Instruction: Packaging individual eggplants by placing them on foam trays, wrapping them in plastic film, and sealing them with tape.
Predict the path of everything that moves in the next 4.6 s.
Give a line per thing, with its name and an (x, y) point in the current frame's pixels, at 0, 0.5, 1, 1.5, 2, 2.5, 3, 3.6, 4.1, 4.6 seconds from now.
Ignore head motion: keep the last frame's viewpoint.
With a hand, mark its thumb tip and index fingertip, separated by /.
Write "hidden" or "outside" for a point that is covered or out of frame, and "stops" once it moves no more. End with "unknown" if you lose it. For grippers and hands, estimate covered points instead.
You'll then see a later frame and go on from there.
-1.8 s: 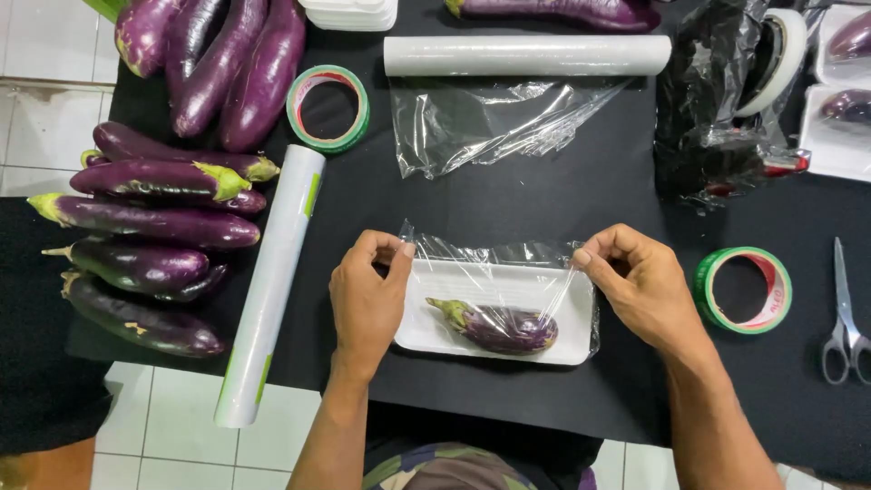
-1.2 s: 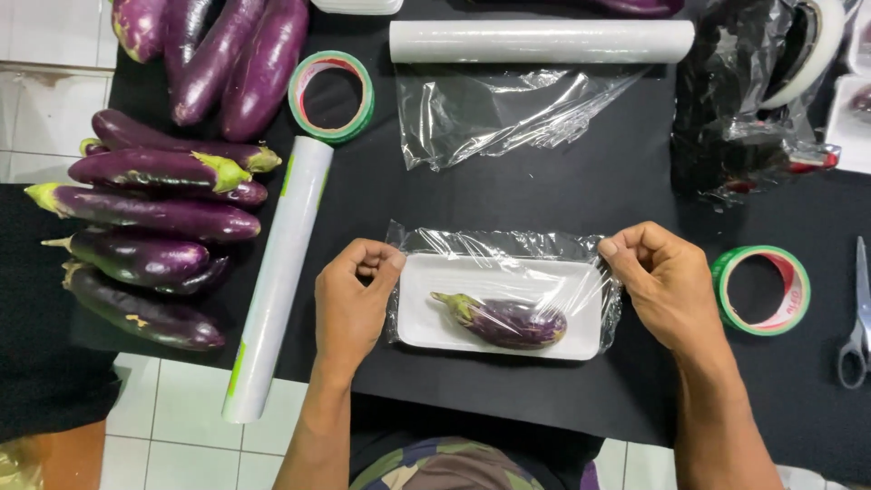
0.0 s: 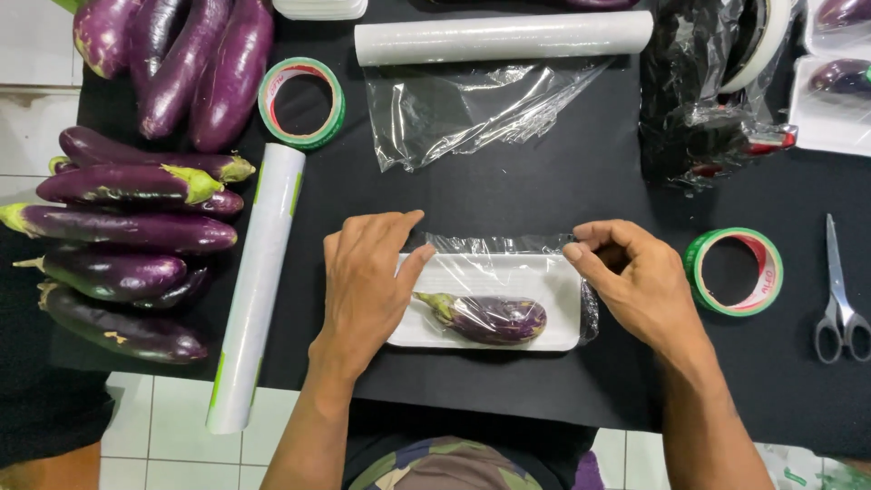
left hand: (430, 247)/(419, 216) (475, 256)/(471, 250) (513, 250)/(512, 247) (518, 253)/(518, 263) (512, 251)/(513, 261) (522, 258)/(517, 271) (526, 258)/(520, 263) (454, 255)/(454, 255) (453, 243)/(452, 246) (457, 239)/(452, 245)
right hand: (572, 247)/(577, 236) (558, 237)/(557, 243) (559, 238)/(558, 246) (594, 260)/(556, 251) (598, 249)/(589, 260) (603, 268)/(593, 233) (540, 256)/(542, 264) (554, 242)/(555, 258) (535, 266)/(542, 261) (526, 265)/(529, 268)

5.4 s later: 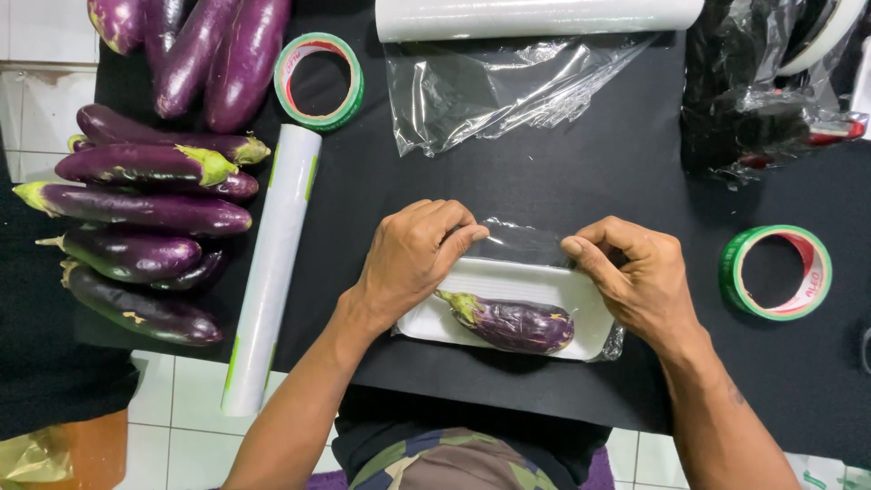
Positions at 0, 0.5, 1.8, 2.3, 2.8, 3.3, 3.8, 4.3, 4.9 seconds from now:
white foam tray with eggplant in plastic film: (505, 309) (517, 275) (514, 308) (516, 316) (505, 315) (517, 312) (524, 307) (522, 270) (566, 266)
left hand: (482, 225)/(469, 236) (504, 196)/(478, 202) (473, 296)/(446, 310) (459, 316)/(478, 315) (520, 396)/(537, 329) (514, 327)/(531, 310) (521, 340)/(515, 297) (405, 257)/(423, 257) (383, 247)/(401, 253)
right hand: (568, 240)/(569, 255) (594, 209)/(610, 235) (575, 319)/(596, 326) (562, 327)/(591, 334) (565, 323)/(595, 333) (620, 249)/(652, 259) (596, 340)/(594, 306) (589, 203)/(593, 227) (667, 242)/(658, 277)

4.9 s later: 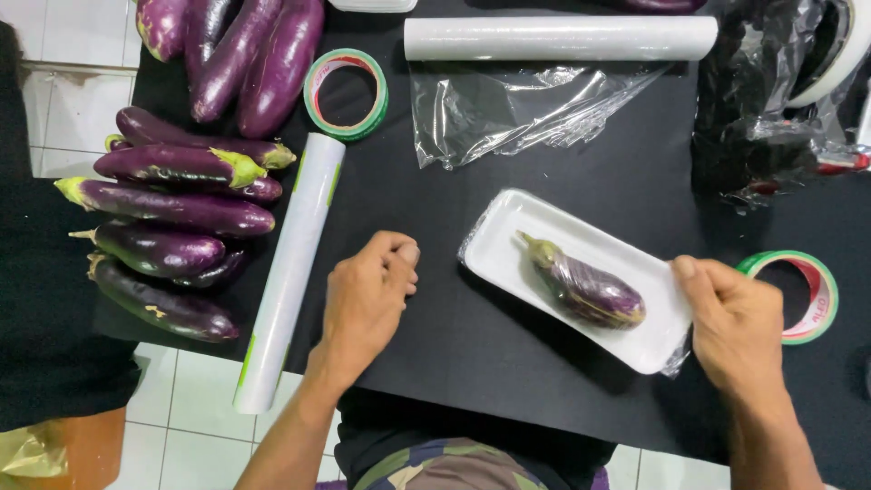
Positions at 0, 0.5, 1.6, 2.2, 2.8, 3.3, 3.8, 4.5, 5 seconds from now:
white foam tray with eggplant in plastic film: (578, 282) (534, 319) (511, 282) (497, 289) (502, 291) (490, 298) (494, 277) (505, 294) (503, 273)
left hand: (404, 253)/(419, 260) (477, 230)/(478, 197) (494, 202)/(503, 248) (473, 199)/(544, 251) (474, 201)/(499, 258) (464, 208)/(504, 262) (473, 200)/(529, 256) (477, 212)/(553, 265) (471, 207)/(566, 254)
right hand: (680, 263)/(670, 297) (580, 255)/(582, 211) (566, 195)/(571, 206) (595, 247)/(590, 246) (611, 227)/(604, 238) (664, 185)/(661, 206) (597, 224)/(589, 230) (570, 191)/(541, 193) (599, 155)/(566, 161)

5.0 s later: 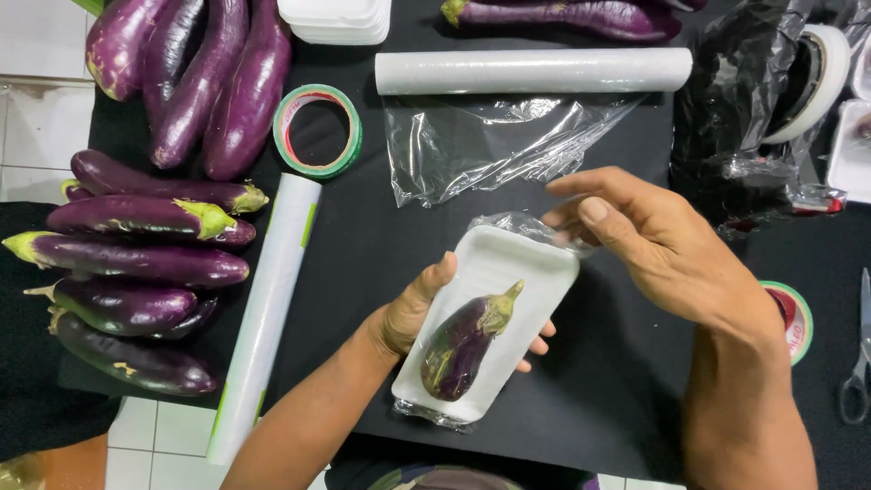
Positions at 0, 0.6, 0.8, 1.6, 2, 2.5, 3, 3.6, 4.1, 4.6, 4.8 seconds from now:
white foam tray with eggplant in plastic film: (486, 324) (477, 309) (481, 310) (490, 338) (499, 344) (510, 344) (536, 344) (552, 340) (543, 363) (522, 323) (516, 309)
left hand: (450, 262)/(549, 298) (432, 250)/(536, 251) (448, 228)/(472, 212) (482, 249)/(508, 226) (521, 247)/(513, 262) (522, 248)/(511, 263) (536, 270)/(517, 295) (533, 276)/(509, 316) (552, 353)/(550, 330) (536, 257)/(537, 254) (517, 226)/(520, 226)
right hand: (577, 209)/(545, 208) (531, 245)/(526, 215) (528, 227)/(532, 232) (522, 245)/(539, 245) (539, 252)/(560, 259) (548, 288)/(569, 280) (579, 284)/(593, 297) (585, 285)/(588, 315) (567, 306)/(576, 324) (600, 264)/(589, 249) (600, 251)/(570, 239)

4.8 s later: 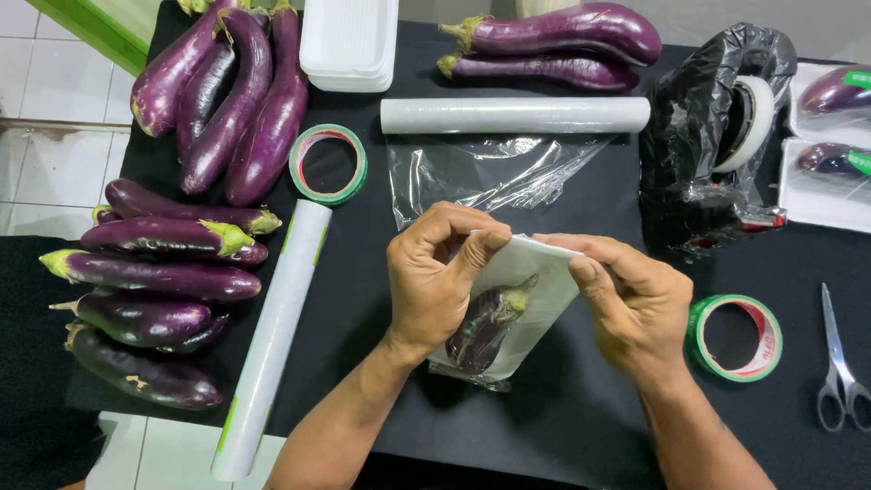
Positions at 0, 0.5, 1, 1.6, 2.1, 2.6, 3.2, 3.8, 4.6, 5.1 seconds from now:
white foam tray with eggplant in plastic film: (504, 308) (505, 316) (506, 321) (507, 324) (506, 324) (506, 324) (566, 387) (562, 398) (510, 319) (515, 329)
left hand: (501, 232)/(504, 234) (488, 214)/(502, 220) (495, 225)/(504, 233) (499, 229)/(505, 236) (500, 230)/(506, 237) (501, 230)/(507, 237) (554, 333)/(577, 326) (546, 344)/(534, 323) (471, 227)/(490, 238) (484, 231)/(495, 248)
right hand: (573, 255)/(549, 248) (565, 226)/(566, 232) (778, 193)/(754, 195) (749, 199)/(747, 201) (777, 197)/(761, 207) (734, 230)/(728, 248) (673, 337)/(642, 350) (563, 352)/(582, 355) (790, 230)/(792, 209) (754, 186)/(739, 183)

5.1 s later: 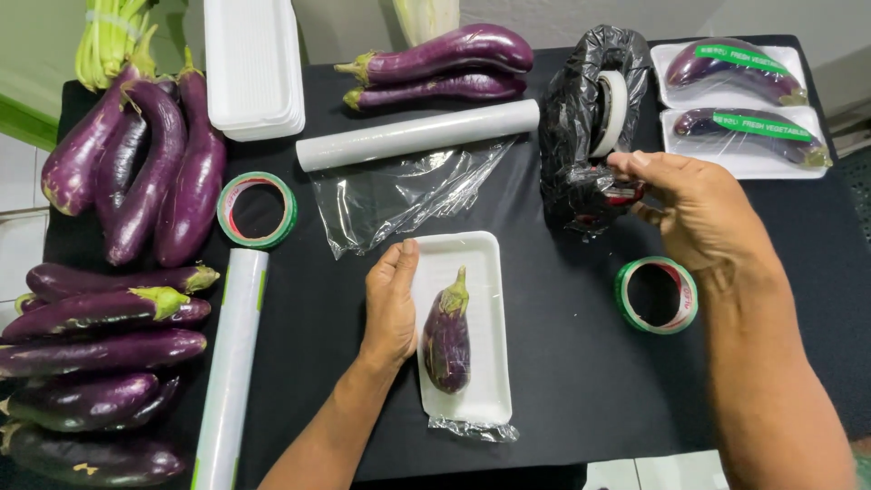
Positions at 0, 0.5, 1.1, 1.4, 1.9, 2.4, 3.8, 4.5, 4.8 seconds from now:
white foam tray with eggplant in plastic film: (459, 328) (462, 327) (462, 330) (464, 330) (467, 332) (466, 331) (527, 408) (434, 293) (395, 295)
left hand: (412, 243)/(426, 256) (416, 243)/(429, 259) (419, 243)/(435, 258) (420, 242)/(436, 258) (425, 242)/(439, 259) (429, 244)/(443, 257) (570, 417)/(529, 374) (385, 229)/(389, 207) (307, 235)/(315, 230)
right hand: (627, 159)/(618, 158) (616, 212)/(620, 223) (616, 200)/(622, 213) (612, 200)/(606, 214) (602, 197)/(600, 221) (617, 206)/(622, 227) (558, 393)/(563, 398) (512, 307)/(458, 310) (481, 297)/(450, 296)

